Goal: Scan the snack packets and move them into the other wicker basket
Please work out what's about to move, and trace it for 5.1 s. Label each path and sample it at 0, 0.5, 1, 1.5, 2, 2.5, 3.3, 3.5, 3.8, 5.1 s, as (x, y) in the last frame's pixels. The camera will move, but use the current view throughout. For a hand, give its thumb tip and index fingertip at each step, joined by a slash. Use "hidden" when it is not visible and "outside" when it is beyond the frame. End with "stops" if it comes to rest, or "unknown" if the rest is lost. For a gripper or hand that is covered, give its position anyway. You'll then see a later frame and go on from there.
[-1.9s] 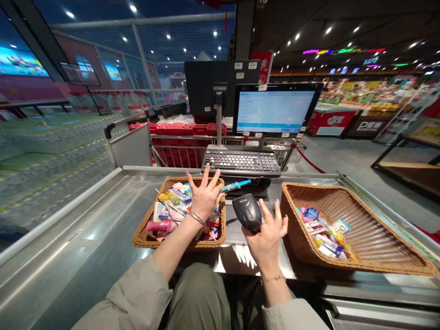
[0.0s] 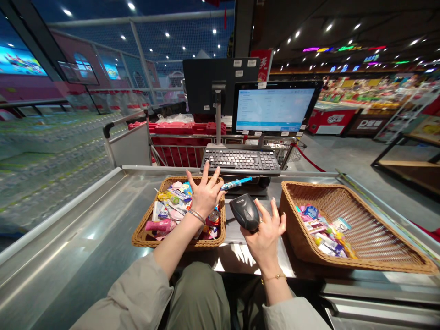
black handheld barcode scanner: (245, 212) (253, 210) (275, 207) (300, 210) (330, 212) (352, 219) (297, 197) (267, 198) (250, 203) (242, 206)
blue snack stick: (236, 183) (240, 183) (253, 183) (271, 185) (283, 189) (302, 203) stops
left hand: (225, 191)/(226, 185) (230, 190)/(230, 184) (245, 190)/(243, 183) (265, 190)/(264, 183) (283, 189)/(285, 184) (311, 191)/(314, 189) (251, 193)/(253, 182) (219, 196)/(219, 186) (200, 199)/(201, 189) (187, 207)/(190, 205)
right hand: (243, 222)/(248, 218) (251, 220)/(256, 212) (271, 216)/(281, 204) (288, 217)/(313, 207) (311, 214)/(355, 215) (330, 216)/(368, 224) (288, 201)/(301, 196) (261, 206)/(266, 200) (246, 211)/(249, 206) (237, 215)/(242, 209)

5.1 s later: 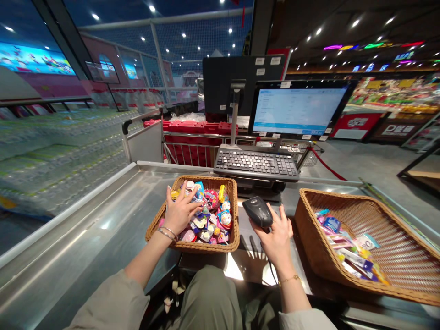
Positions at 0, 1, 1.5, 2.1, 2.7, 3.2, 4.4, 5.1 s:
black handheld barcode scanner: (258, 212) (259, 214) (261, 214) (262, 214) (261, 214) (262, 214) (268, 214) (267, 215)
white and purple snack stick: hidden (190, 211) (192, 211) (194, 211) (193, 211) (202, 204) (257, 191) (262, 191)
left hand: (200, 207)/(203, 206) (190, 222)/(186, 209) (183, 215)/(185, 214) (185, 213)/(184, 208) (185, 214)/(183, 210) (191, 206)/(191, 200) (245, 193)/(242, 186) (249, 193)/(247, 186)
right hand: (253, 221)/(257, 214) (254, 223)/(258, 214) (254, 223)/(260, 214) (257, 223)/(261, 214) (258, 223)/(260, 216) (258, 223)/(262, 215) (264, 224)/(270, 220) (263, 225)/(269, 219)

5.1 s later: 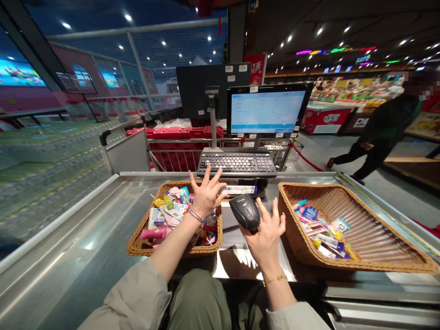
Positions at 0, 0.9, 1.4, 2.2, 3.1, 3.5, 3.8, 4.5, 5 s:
black handheld barcode scanner: (245, 212) (246, 211) (260, 208) (290, 208) (331, 216) (331, 216) (302, 208) (234, 220) (229, 227)
white and purple snack stick: (239, 190) (240, 189) (248, 188) (273, 187) (308, 193) (309, 201) (309, 207) (311, 223) (311, 223)
left hand: (228, 193)/(226, 186) (228, 192)/(227, 186) (236, 192)/(234, 184) (261, 190)/(259, 182) (299, 191)/(306, 183) (302, 195)/(306, 175) (277, 202)/(276, 181) (227, 236)/(235, 201) (229, 242)/(237, 213)
right hand: (242, 222)/(248, 216) (243, 220)/(249, 216) (255, 217)/(261, 210) (278, 214)/(304, 203) (312, 214)/(340, 220) (311, 215)/(337, 220) (288, 213)/(312, 209) (232, 230)/(236, 227) (230, 233)/(231, 226)

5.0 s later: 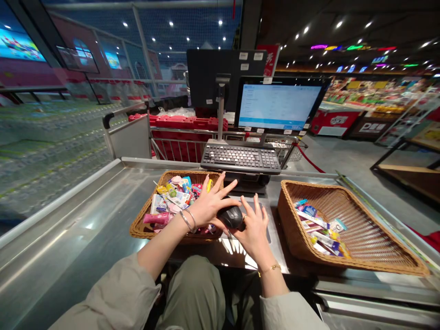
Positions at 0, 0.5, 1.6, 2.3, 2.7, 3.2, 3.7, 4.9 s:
black handheld barcode scanner: (231, 217) (235, 207) (245, 200) (247, 198) (247, 199) (246, 199) (249, 199) (267, 199)
yellow snack stick: (162, 190) (162, 190) (162, 190) hidden hidden (181, 200) (181, 196) (240, 180)
left hand: (230, 232)/(239, 204) (228, 220)/(237, 189) (167, 195)/(171, 180) (189, 197)/(185, 193) (190, 201)/(186, 196) (174, 206)/(175, 198) (171, 201)/(170, 198) (228, 185)/(227, 178)
right hand: (231, 224)/(233, 217) (234, 218)/(235, 211) (241, 212)/(245, 203) (241, 211)/(246, 204) (241, 211)/(246, 203) (242, 211)/(246, 203) (246, 211)/(249, 203) (263, 209)/(267, 202)

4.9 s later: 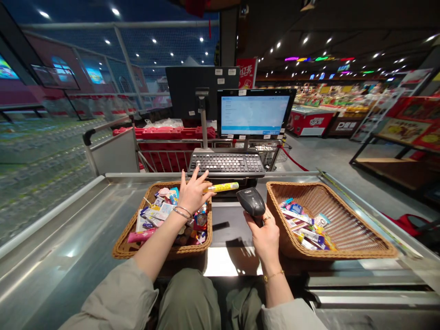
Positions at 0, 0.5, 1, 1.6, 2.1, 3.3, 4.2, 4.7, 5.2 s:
black handheld barcode scanner: (251, 203) (250, 203) (249, 203) (248, 203) (256, 202) (285, 203) hidden hidden hidden
yellow snack stick: (224, 187) (225, 186) (225, 186) (225, 186) (229, 186) (253, 184) (278, 187) (286, 191) (297, 210)
left hand: (214, 193)/(213, 187) (215, 192)/(214, 185) (215, 192)/(215, 185) (215, 192)/(214, 185) (218, 192)/(217, 185) (242, 187)/(241, 181) (266, 187)/(265, 181) (274, 187)/(277, 182) (269, 189)/(274, 174)
right hand: (248, 213)/(251, 206) (246, 214)/(250, 206) (245, 214)/(250, 206) (245, 214)/(249, 207) (251, 213)/(258, 204) (276, 211)/(287, 209) unknown

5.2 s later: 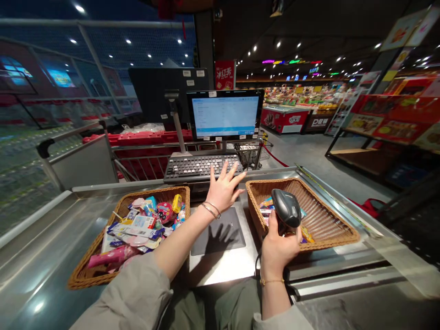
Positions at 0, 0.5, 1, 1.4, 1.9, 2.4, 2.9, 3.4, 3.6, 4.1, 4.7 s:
black handheld barcode scanner: hidden (228, 210) (211, 217) (201, 220) (199, 221) (200, 219) (214, 212) (222, 212) stops
white and purple snack stick: hidden hidden (142, 234) (142, 234) (145, 234) (151, 220) (187, 202) (203, 194) (204, 192) stops
left hand: (243, 191)/(247, 175) (168, 233)/(169, 215) (126, 240)/(133, 225) (130, 238)/(134, 228) (134, 239)/(132, 232) (142, 226)/(137, 220) (177, 209)/(172, 204) (193, 201)/(189, 197) (192, 198)/(191, 196) stops

